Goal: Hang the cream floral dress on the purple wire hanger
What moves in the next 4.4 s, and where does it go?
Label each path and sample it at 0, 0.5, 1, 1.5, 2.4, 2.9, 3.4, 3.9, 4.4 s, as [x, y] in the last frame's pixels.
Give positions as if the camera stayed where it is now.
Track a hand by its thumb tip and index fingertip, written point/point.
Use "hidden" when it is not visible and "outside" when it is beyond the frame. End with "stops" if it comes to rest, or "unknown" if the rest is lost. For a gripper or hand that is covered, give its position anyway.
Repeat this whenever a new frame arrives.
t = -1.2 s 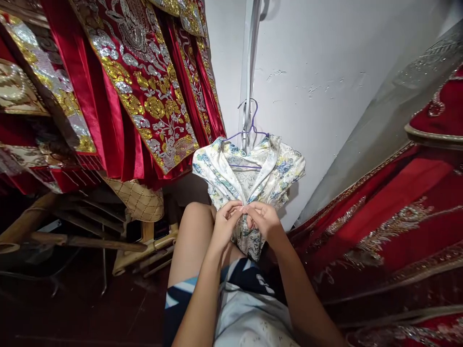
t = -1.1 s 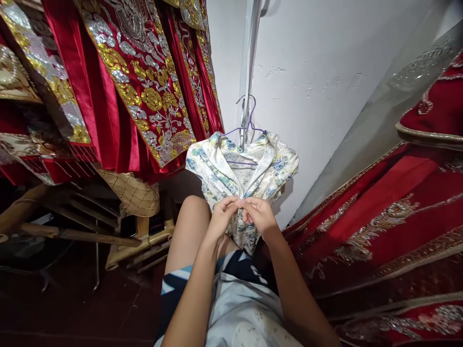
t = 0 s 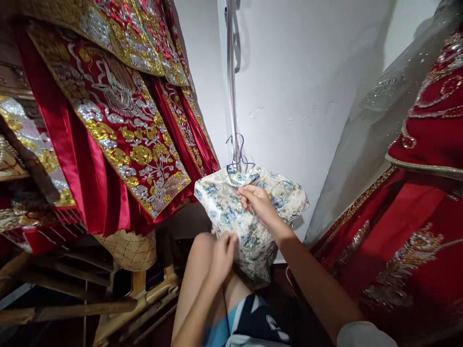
cream floral dress: [250, 220] [249, 237] [250, 227] [268, 239] [275, 287] [243, 231] [230, 230] [241, 232] [241, 228]
left hand: [242, 246]/[243, 254] [242, 176]/[243, 180] [198, 210]/[199, 215] [236, 239]/[234, 241] [248, 239]/[254, 250] [207, 227]/[206, 230] [196, 208]/[199, 212] [204, 208]/[207, 211] [207, 182]/[212, 184]
right hand: [239, 188]/[238, 195] [248, 189]/[251, 196] [249, 235]/[249, 242] [254, 248]/[257, 258] [271, 270]/[263, 263] [255, 185]/[251, 180] unknown

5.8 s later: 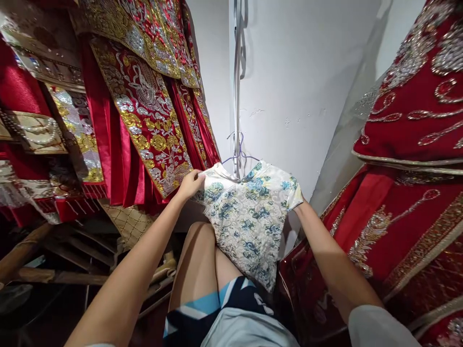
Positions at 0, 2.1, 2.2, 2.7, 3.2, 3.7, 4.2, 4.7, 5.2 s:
cream floral dress: [247, 214] [234, 212] [230, 213] [238, 209] [241, 211] [241, 210] [238, 215] [246, 208] [249, 246]
left hand: [205, 175]/[206, 175] [225, 227]/[233, 228] [229, 231]/[233, 228] [231, 233]/[220, 221] [241, 229]/[242, 234] [232, 206]/[232, 199] [209, 163]/[211, 163] [213, 201]/[213, 205] [258, 211]/[260, 213]
right hand: [292, 170]/[278, 175] [244, 220]/[249, 230] [243, 219]/[247, 231] [246, 222]/[247, 232] [239, 180]/[242, 186] [241, 169]/[240, 175] [239, 189]/[243, 195] [244, 220]/[245, 228] [264, 198]/[241, 210]

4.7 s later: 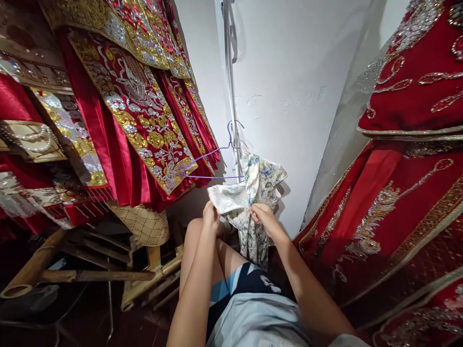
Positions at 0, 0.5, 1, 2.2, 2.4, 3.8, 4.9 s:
cream floral dress: [250, 198] [256, 233] [258, 234] [231, 201] [235, 205] [252, 206] hidden
left hand: [216, 195]/[217, 198] [262, 199]/[265, 201] [251, 219]/[257, 220] [201, 184]/[198, 184] [210, 175]/[210, 176] [199, 170]/[197, 178] unknown
right hand: [249, 210]/[251, 217] [267, 186]/[245, 200] [247, 214]/[240, 200] [255, 172]/[258, 176] [253, 176]/[258, 182] unknown

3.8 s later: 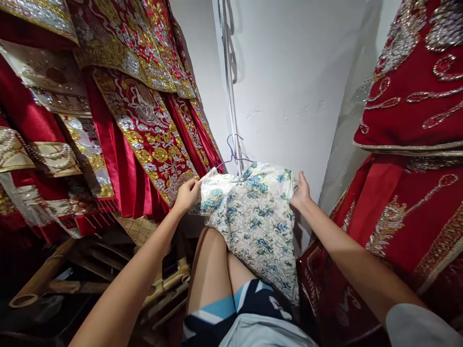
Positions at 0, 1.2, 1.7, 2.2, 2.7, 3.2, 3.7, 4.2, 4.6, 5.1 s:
cream floral dress: [253, 217] hidden [213, 236] [242, 199] [247, 216] [242, 214] [243, 216] [251, 214] [249, 211] [251, 208]
purple wire hanger: [237, 162] hidden hidden [239, 146] [237, 174] stops

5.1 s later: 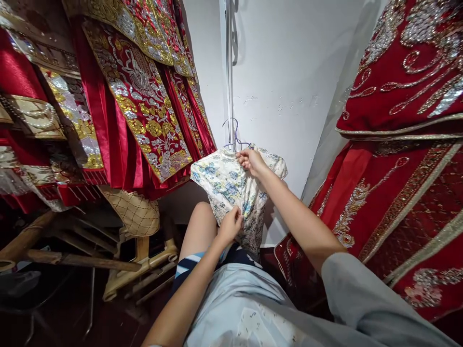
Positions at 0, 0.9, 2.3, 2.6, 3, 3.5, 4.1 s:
cream floral dress: [240, 191] [235, 183] [244, 216] [248, 216] [229, 208] [236, 202] [226, 198]
left hand: [241, 214]/[242, 216] [193, 151]/[196, 158] [234, 171]/[239, 165] [241, 205]/[237, 215] [206, 197]/[206, 201] [194, 172]/[199, 168] [192, 156]/[198, 153]
right hand: [240, 153]/[238, 155] [251, 178]/[251, 185] [239, 184]/[240, 190] [251, 188]/[252, 188] [245, 169]/[240, 168] [256, 169]/[262, 175] [248, 176]/[254, 182]

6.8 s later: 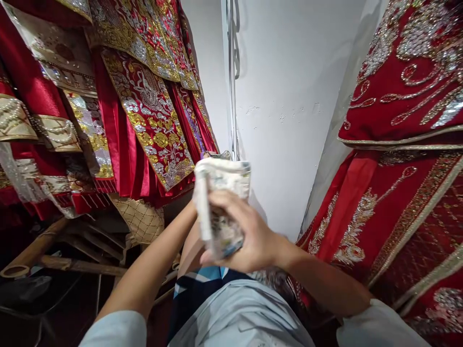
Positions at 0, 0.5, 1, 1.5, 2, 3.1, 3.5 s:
cream floral dress: [224, 207] [230, 207] [233, 207] [233, 208] [234, 204] [242, 202] [241, 200]
right hand: [204, 265]/[198, 197] [244, 215]/[239, 202] [251, 210]/[249, 208] [241, 218]/[248, 227] [251, 221]/[252, 225] [245, 198]/[247, 203] [237, 161]/[238, 163]

